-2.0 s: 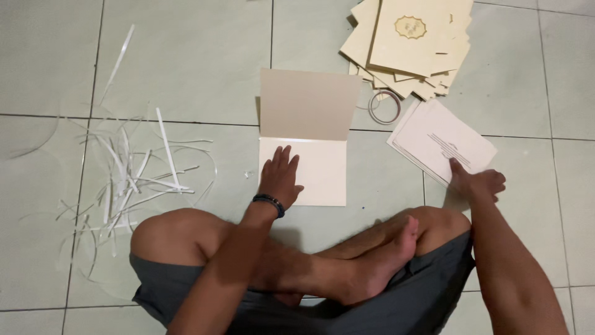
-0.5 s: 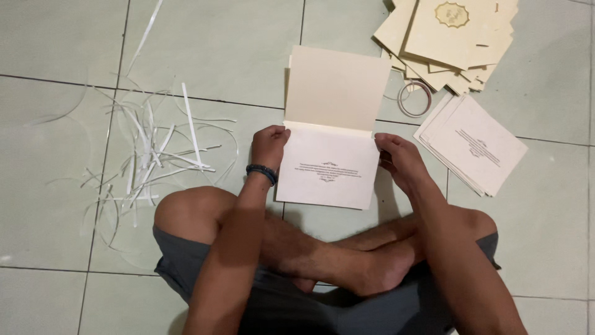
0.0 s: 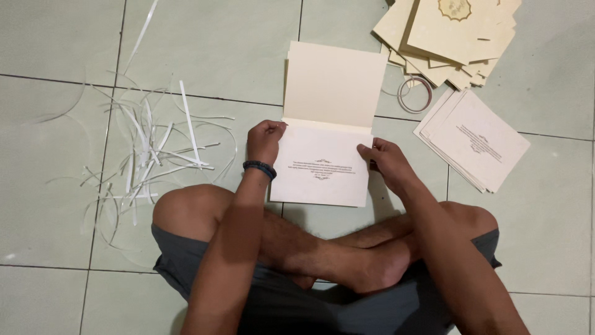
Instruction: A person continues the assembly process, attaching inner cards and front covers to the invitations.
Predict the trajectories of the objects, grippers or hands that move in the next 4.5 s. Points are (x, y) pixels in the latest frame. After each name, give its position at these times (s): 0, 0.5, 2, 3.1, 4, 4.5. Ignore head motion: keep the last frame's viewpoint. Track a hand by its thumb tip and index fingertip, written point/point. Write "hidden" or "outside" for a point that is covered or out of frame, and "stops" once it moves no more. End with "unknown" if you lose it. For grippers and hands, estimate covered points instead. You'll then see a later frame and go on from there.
right hand: (356, 153)/(357, 156) (359, 145)/(361, 148) (359, 142)/(363, 147) stops

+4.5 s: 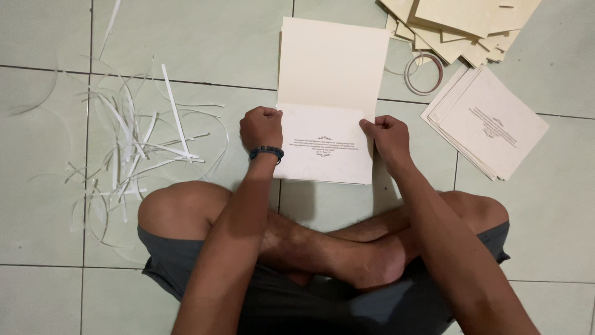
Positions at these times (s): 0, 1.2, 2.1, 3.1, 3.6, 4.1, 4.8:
cream invitation cover with gold emblem: (326, 106) (326, 106) (327, 104) (324, 107) (327, 109) (330, 113) (348, 106)
white printed inner card: (324, 145) (323, 145) (323, 145) (322, 146) (324, 147) (316, 152) (313, 115)
left hand: (277, 118)/(276, 121) (276, 120)/(275, 120) (301, 132)/(311, 112) (329, 157)/(311, 117) (320, 158)/(318, 121) (312, 150)/(312, 122) (312, 156)/(306, 122)
right hand: (363, 129)/(369, 134) (365, 129)/(369, 133) (336, 137)/(327, 115) (349, 89)/(364, 43) (361, 94)/(370, 40) (384, 74)/(399, 63) (393, 123)/(390, 79)

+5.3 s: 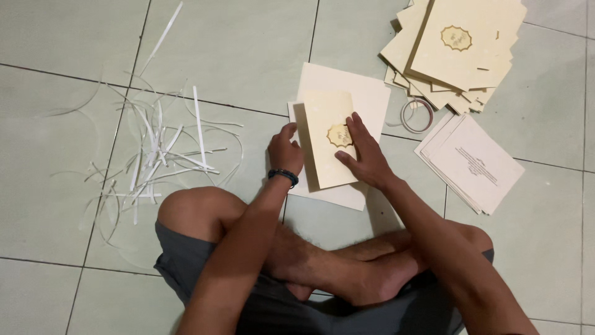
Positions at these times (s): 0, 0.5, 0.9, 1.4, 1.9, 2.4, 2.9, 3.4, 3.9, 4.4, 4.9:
left hand: (296, 148)/(297, 129) (289, 143)/(295, 129) (289, 141)/(294, 128) (290, 142)/(295, 129) (289, 142)/(293, 128) (327, 164)/(335, 143) (341, 179)/(343, 152) (341, 179)/(345, 153) (343, 179)/(344, 150) (340, 180)/(343, 151) (317, 145)/(325, 136)
right hand: (337, 160)/(349, 124) (324, 160)/(340, 126) (320, 161)/(335, 130) (318, 161)/(335, 132) (314, 165)/(333, 133) (323, 169)/(331, 134) (355, 154)/(362, 154) (351, 108)/(357, 111) (359, 140)/(368, 146) (370, 192)/(374, 189) (371, 161)/(381, 148)

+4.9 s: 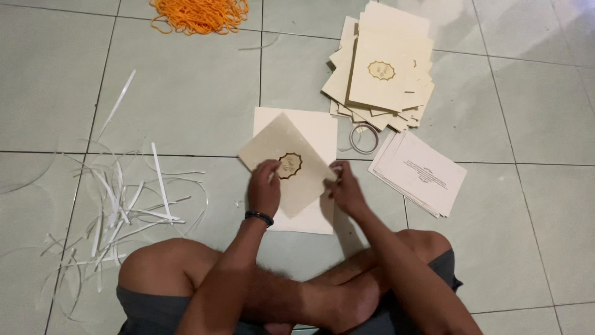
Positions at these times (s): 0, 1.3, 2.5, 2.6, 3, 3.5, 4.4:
cream invitation cover with gold emblem: (287, 165) (382, 67) stops
cream invitation cover with gold emblem: (314, 140) (294, 170) stops
left hand: (276, 181)/(282, 170) (263, 191)/(262, 185) (272, 209)/(263, 194) (272, 209)/(263, 194) (272, 209)/(263, 193) (272, 208)/(263, 194) (281, 195)/(282, 185)
right hand: (329, 187)/(335, 173) (334, 189)/(336, 185) (331, 180)/(334, 180) (329, 180)/(334, 180) (330, 180)/(333, 182) (330, 181)/(335, 181) (347, 186)/(342, 177)

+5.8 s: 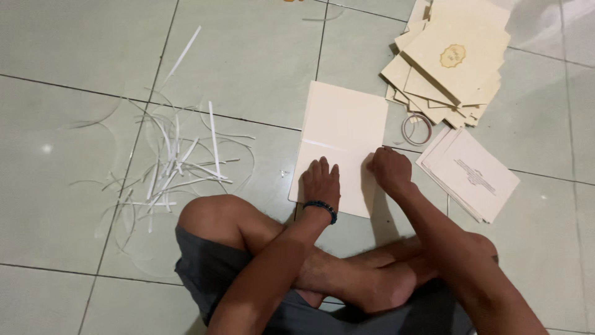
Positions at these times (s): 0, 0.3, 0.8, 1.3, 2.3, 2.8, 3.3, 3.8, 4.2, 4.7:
cream invitation cover with gold emblem: (340, 149) (346, 149) (357, 148) (360, 144) (342, 144) (337, 163) (345, 167) (348, 169) stops
white tape backing strip: (337, 149) (311, 138) hidden hidden hidden hidden hidden hidden hidden hidden
left hand: (338, 201)/(336, 173) (340, 200)/(336, 173) (330, 197)/(323, 167) (341, 206)/(335, 169) (341, 205)/(339, 164) (346, 204)/(336, 182) (340, 207)/(330, 190) (324, 228)/(314, 213) (330, 218)/(319, 205) (347, 205)/(333, 197)
right hand: (374, 171)/(382, 174) (296, 150)/(299, 145) (345, 167)/(339, 149) (369, 138)/(371, 114) (358, 127)/(355, 136) (331, 163)/(335, 142) (297, 165)/(305, 145) (371, 171)/(366, 160) (303, 160)/(302, 146) (392, 187)/(372, 163)

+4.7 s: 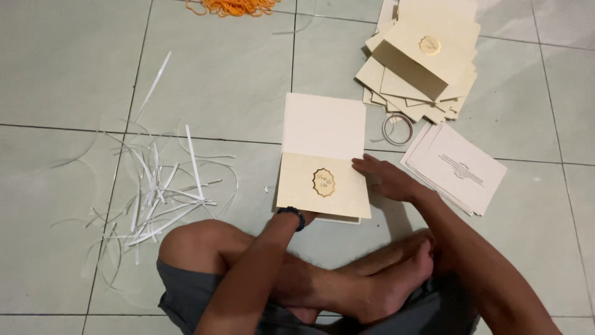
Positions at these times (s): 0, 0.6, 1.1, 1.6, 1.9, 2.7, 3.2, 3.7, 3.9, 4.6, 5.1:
cream invitation cover with gold emblem: (324, 183) (330, 161) (331, 157) (325, 143) stops
white printed inner card: (462, 167) (462, 167) (465, 170) (490, 159) (348, 174) (327, 192) (318, 190) stops
left hand: (334, 213)/(320, 206) (329, 216)/(315, 178) (324, 209)/(316, 177) (311, 182)/(309, 168) (299, 167)/(288, 152) (286, 171)/(284, 169) (281, 166)/(280, 166) stops
right hand: (376, 191)/(353, 169) (364, 157)/(364, 155) (463, 193)/(502, 201) (525, 185)/(528, 178) (387, 176)/(391, 170) (360, 177)/(361, 178) (355, 177)/(358, 180) stops

